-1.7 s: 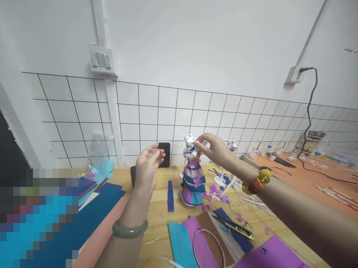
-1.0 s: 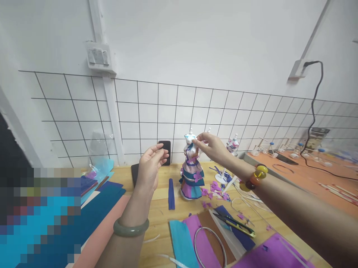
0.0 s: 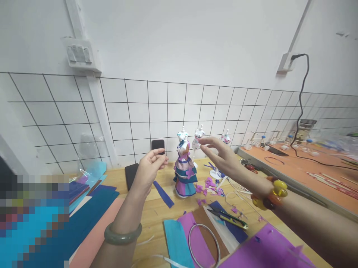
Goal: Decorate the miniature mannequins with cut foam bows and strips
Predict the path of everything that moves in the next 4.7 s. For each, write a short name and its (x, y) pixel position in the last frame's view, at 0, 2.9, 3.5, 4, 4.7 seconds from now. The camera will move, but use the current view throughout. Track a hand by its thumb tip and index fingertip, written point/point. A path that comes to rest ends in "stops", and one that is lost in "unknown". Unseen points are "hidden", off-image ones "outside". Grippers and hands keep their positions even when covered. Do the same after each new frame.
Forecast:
left hand: (167, 155)/(165, 150) (150, 242)/(152, 233) (156, 241)/(159, 239) (155, 245)/(159, 242) (153, 245)/(159, 243)
right hand: (203, 148)/(199, 144) (245, 249)/(240, 257) (200, 202)/(199, 195) (207, 181)/(205, 179) unknown

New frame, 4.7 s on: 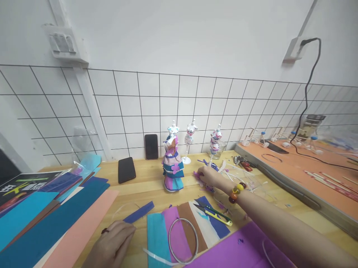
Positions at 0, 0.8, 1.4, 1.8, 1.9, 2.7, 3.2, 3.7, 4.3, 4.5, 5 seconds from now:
bunch of purple foam and white paper scraps: (201, 182) (201, 183) (206, 174) (212, 185) (212, 185) (208, 186) (208, 187) (208, 184) (210, 186) (207, 187) (209, 182)
left hand: (131, 236)/(138, 234) (132, 236)/(139, 234) (132, 237)/(138, 235) (130, 239)/(138, 233) (130, 239)/(138, 233) (133, 238)/(138, 236) (131, 238)/(139, 236) (132, 239)/(139, 235) (130, 239)/(138, 240) (132, 241)/(138, 241) (132, 241)/(139, 243)

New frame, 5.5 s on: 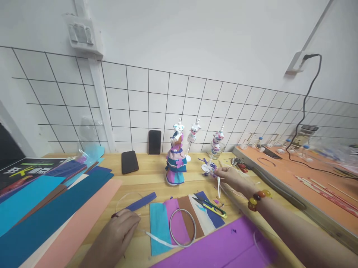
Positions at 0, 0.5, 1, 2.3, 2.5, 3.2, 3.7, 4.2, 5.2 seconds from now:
bunch of purple foam and white paper scraps: (215, 173) (213, 183) (214, 195) (223, 188) (218, 194) (212, 197) (213, 196) (211, 195) (215, 200)
pale foam flower: (208, 169) (208, 181) (204, 194) (184, 201) stops
left hand: (138, 223)/(143, 226) (147, 222)/(152, 226) (206, 211)/(200, 205) (184, 194)/(184, 191) (213, 193)/(207, 192) (215, 199)/(210, 193) (215, 194)/(213, 193) (216, 202)/(212, 196) (212, 201)/(210, 198)
right hand: (213, 171)/(214, 179) (215, 183)/(212, 181) (222, 208)/(213, 202) (227, 188)/(224, 188) (222, 198)/(218, 195) (219, 196)/(213, 185) (216, 196)/(212, 183) (216, 198)/(212, 182) (216, 198)/(213, 200)

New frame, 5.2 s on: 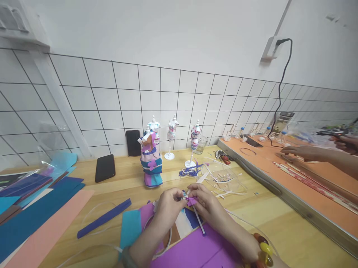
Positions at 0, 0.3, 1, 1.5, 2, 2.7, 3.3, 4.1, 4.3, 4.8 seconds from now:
bunch of purple foam and white paper scraps: (191, 201) (192, 199) (182, 188) (193, 196) (198, 212) (199, 214) (200, 209) (187, 195) (202, 210) (198, 203)
left hand: (188, 202)/(186, 199) (187, 200)/(186, 187) (181, 190)/(182, 190) (190, 195)/(189, 197) (193, 208)/(198, 219) (195, 213)/(200, 220) (196, 208)/(199, 211) (184, 196)/(186, 199) (198, 211)/(197, 212) (195, 205)/(195, 206)
right hand: (191, 199)/(188, 201) (193, 198)/(188, 183) (188, 205)/(191, 212) (194, 198)/(195, 206) (195, 201)/(203, 213) (193, 203)/(200, 212) (195, 196)/(201, 205) (189, 207)/(194, 218) (195, 196)/(200, 206) (195, 193)/(200, 206)

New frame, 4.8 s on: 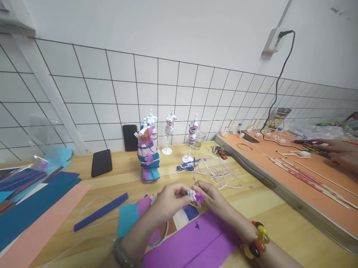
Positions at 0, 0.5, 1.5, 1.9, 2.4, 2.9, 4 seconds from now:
bunch of purple foam and white paper scraps: (195, 197) (189, 187) (172, 183) (218, 138) (215, 142) (211, 147) (211, 147)
yellow and black snips: hidden (188, 201) (188, 201) (188, 201) (188, 201) (188, 201) (187, 190)
left hand: (192, 199)/(192, 199) (187, 190)/(186, 187) (175, 191)/(173, 184) (151, 202)/(153, 198) unknown
right hand: (192, 187)/(197, 199) (187, 175)/(188, 180) (176, 187)/(174, 190) (218, 140)/(218, 139) unknown

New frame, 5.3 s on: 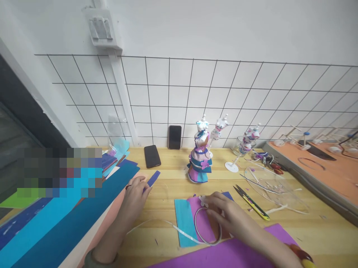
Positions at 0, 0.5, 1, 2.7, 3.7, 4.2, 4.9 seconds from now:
thin roll of white tape: (208, 226) (208, 226) (208, 226) (213, 233) (222, 190) (225, 177) (225, 177)
long white tape strip: (183, 234) (183, 234) (181, 230) (173, 223) (170, 222) (162, 187) hidden
left hand: (150, 186)/(149, 194) (169, 198)/(170, 198) (154, 222)/(155, 219) (181, 214)/(177, 210) (176, 219)/(166, 228) (153, 192)/(150, 189) (173, 212)/(170, 206)
right hand: (209, 209)/(203, 209) (186, 200)/(189, 211) (274, 183)/(273, 180) (219, 261)/(213, 262) unknown

